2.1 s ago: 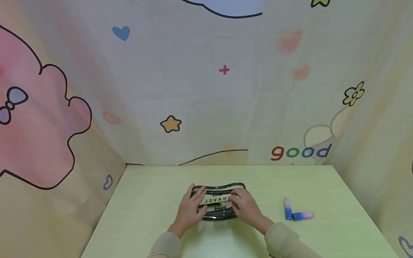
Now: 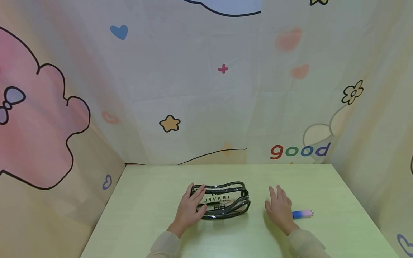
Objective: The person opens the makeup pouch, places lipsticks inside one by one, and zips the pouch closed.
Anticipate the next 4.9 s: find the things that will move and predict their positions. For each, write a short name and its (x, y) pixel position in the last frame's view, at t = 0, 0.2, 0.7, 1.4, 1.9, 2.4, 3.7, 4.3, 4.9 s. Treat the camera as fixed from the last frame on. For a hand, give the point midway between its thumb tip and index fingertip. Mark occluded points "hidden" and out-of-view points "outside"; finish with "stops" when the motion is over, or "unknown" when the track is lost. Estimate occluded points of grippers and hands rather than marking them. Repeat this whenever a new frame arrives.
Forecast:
pink and blue gradient lipstick: hidden hidden hidden (287, 204) (287, 205) (286, 205) (275, 195) (269, 191) (263, 189)
right hand: (266, 190) (269, 192) (276, 196) (280, 200) (282, 203) (283, 202) (276, 192) (270, 189) (264, 187)

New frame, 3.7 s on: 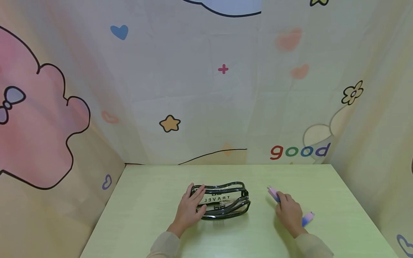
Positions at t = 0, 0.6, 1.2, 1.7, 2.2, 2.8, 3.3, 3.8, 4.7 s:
pink and blue gradient lipstick: (275, 195) (269, 191) (263, 189) (258, 187) (253, 186) (246, 186) (239, 188) (230, 191) (223, 196)
right hand: (276, 193) (270, 189) (264, 187) (260, 185) (255, 185) (248, 184) (242, 185) (234, 188) (228, 193)

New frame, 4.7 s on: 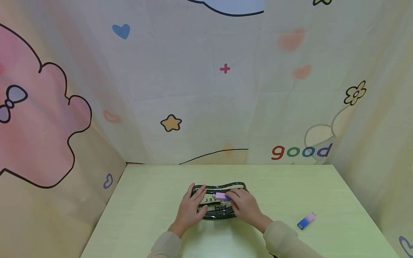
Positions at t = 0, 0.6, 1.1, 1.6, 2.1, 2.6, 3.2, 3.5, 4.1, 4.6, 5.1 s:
right hand: (229, 193) (229, 194) (229, 194) (230, 195) (231, 195) (240, 191) (258, 189) (264, 191) (276, 196) (286, 200) (293, 203)

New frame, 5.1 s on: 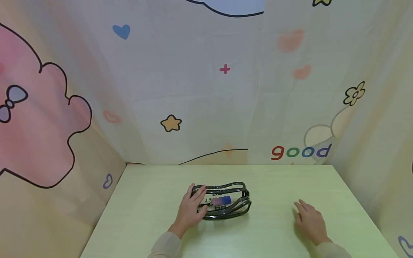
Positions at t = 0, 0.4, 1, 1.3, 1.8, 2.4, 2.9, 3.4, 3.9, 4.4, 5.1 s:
pink and blue gradient lipstick: (305, 221) (305, 222) (304, 219) (302, 218) (301, 217) (297, 212) (287, 203) (274, 194) (263, 190) (255, 187) (243, 188)
right hand: (293, 203) (298, 205) (301, 211) (300, 211) (300, 212) (296, 207) (287, 199) (275, 191) (265, 187) (257, 185) (246, 185)

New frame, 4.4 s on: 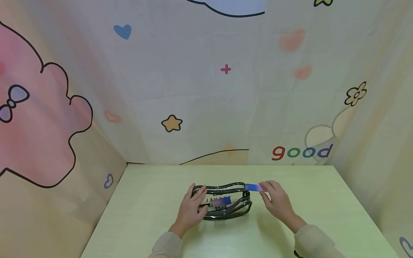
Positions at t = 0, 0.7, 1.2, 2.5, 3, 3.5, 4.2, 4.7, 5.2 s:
pink and blue gradient lipstick: (256, 188) (244, 189) (235, 191) (225, 198) (226, 201) (225, 202) (217, 205) stops
right hand: (258, 185) (247, 185) (238, 187) (230, 193) (229, 193) (230, 194) (232, 195) (233, 194) (240, 189)

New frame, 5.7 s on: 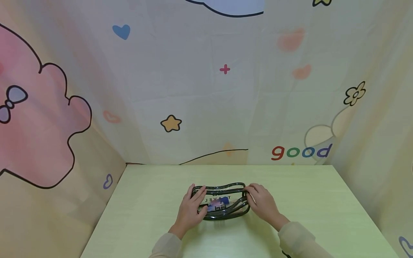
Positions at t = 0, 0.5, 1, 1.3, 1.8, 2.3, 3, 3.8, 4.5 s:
right hand: (245, 188) (248, 189) (250, 190) (250, 192) (249, 192) (248, 192) (249, 195) (249, 193) (248, 191)

